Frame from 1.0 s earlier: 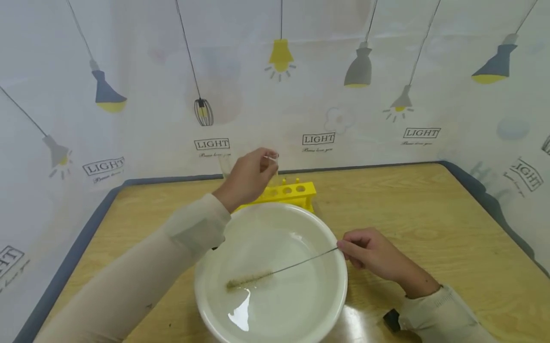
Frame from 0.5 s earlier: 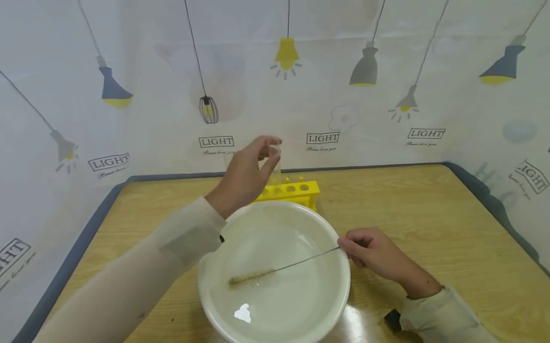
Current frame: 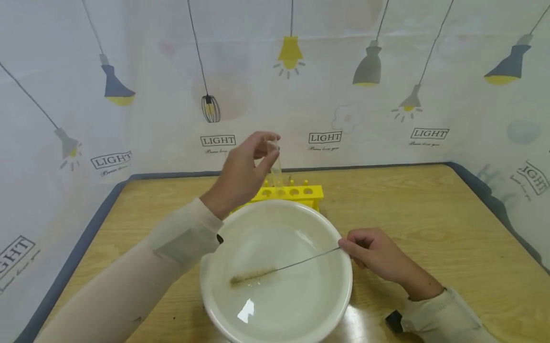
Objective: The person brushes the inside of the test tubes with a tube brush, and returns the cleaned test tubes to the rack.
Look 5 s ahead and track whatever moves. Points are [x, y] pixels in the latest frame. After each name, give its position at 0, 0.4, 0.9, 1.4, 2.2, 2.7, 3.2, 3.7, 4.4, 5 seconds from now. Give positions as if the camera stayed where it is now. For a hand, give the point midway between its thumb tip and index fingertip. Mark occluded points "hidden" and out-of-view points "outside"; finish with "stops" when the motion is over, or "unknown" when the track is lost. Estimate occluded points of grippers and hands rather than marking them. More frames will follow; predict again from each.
clear glass test tube: [276, 169] [274, 160] [251, 189] [230, 220] [206, 246] [198, 253] stops
wire-handled tube brush: [290, 266] [291, 266] [292, 265] [292, 263] [300, 260] [304, 254] [310, 249] [302, 253] [299, 256] [314, 252]
left hand: [281, 147] [279, 137] [273, 178] [256, 207] [242, 228] [239, 235] stops
right hand: [344, 247] [344, 247] [343, 246] [344, 244] [352, 236] [358, 228] [362, 225] [350, 231] [354, 236] [372, 222]

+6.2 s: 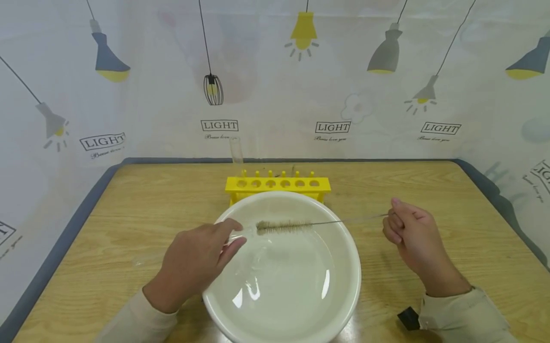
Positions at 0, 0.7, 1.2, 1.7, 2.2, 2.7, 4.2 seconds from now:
wire-handled tube brush: [323, 223] [322, 224] [320, 223] [318, 225] [317, 226] [311, 228] [305, 233]
right hand: [394, 211] [394, 211] [391, 211] [385, 215] [384, 217] [379, 218] [368, 220]

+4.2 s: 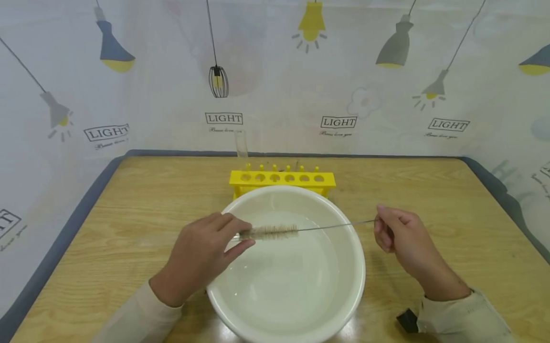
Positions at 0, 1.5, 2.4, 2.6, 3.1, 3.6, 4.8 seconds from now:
wire-handled tube brush: [309, 229] [302, 225] [302, 226] [302, 229] [301, 227] [300, 229] [296, 231]
right hand: [373, 216] [365, 222] [374, 226] [376, 229] [370, 227] [368, 224] [364, 234]

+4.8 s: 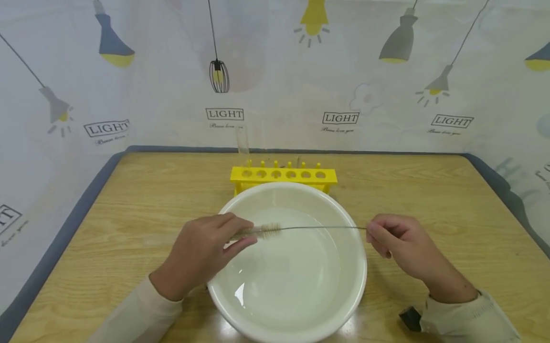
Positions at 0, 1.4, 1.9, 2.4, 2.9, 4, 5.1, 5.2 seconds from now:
clear glass test tube: [203, 236] [203, 236] [205, 237] [214, 238] stops
wire-handled tube brush: [297, 228] [295, 229] [287, 236] [295, 237] [289, 236] [282, 233] [283, 242] [283, 242]
left hand: [256, 231] [256, 231] [259, 235] [270, 237] [268, 236] [266, 235] [271, 242] [272, 241]
right hand: [366, 231] [365, 230] [356, 233] [367, 230] [360, 236] [349, 239] [360, 252] [357, 252]

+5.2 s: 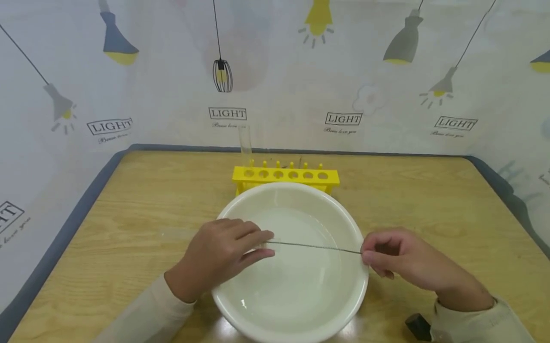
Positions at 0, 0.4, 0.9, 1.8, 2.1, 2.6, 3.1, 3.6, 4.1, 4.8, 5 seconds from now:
clear glass test tube: [217, 237] [217, 238] [219, 239] [220, 240] [220, 238] [220, 237] [220, 237] [220, 240] [228, 238] [232, 238] [234, 238]
wire-handled tube brush: [284, 243] [276, 244] [272, 246] [272, 247] [272, 243] [273, 242] [273, 241] [265, 247] [267, 245] [274, 241] [274, 243]
right hand: [360, 254] [348, 254] [342, 256] [341, 253] [341, 248] [341, 244] [340, 245] [335, 265] [335, 264] [348, 256] [349, 260]

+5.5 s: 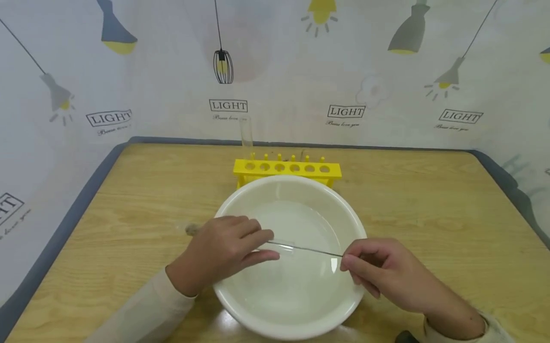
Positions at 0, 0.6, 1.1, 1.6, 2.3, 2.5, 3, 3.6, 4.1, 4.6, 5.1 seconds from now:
wire-handled tube brush: [270, 242] [259, 246] [261, 245] [261, 246] [261, 246] [263, 246] [270, 248] [266, 243] [267, 244] [267, 246] [261, 245]
right hand: [342, 261] [329, 259] [328, 258] [329, 259] [331, 266] [333, 266] [347, 266] [339, 264] [338, 269] [338, 266] [337, 263]

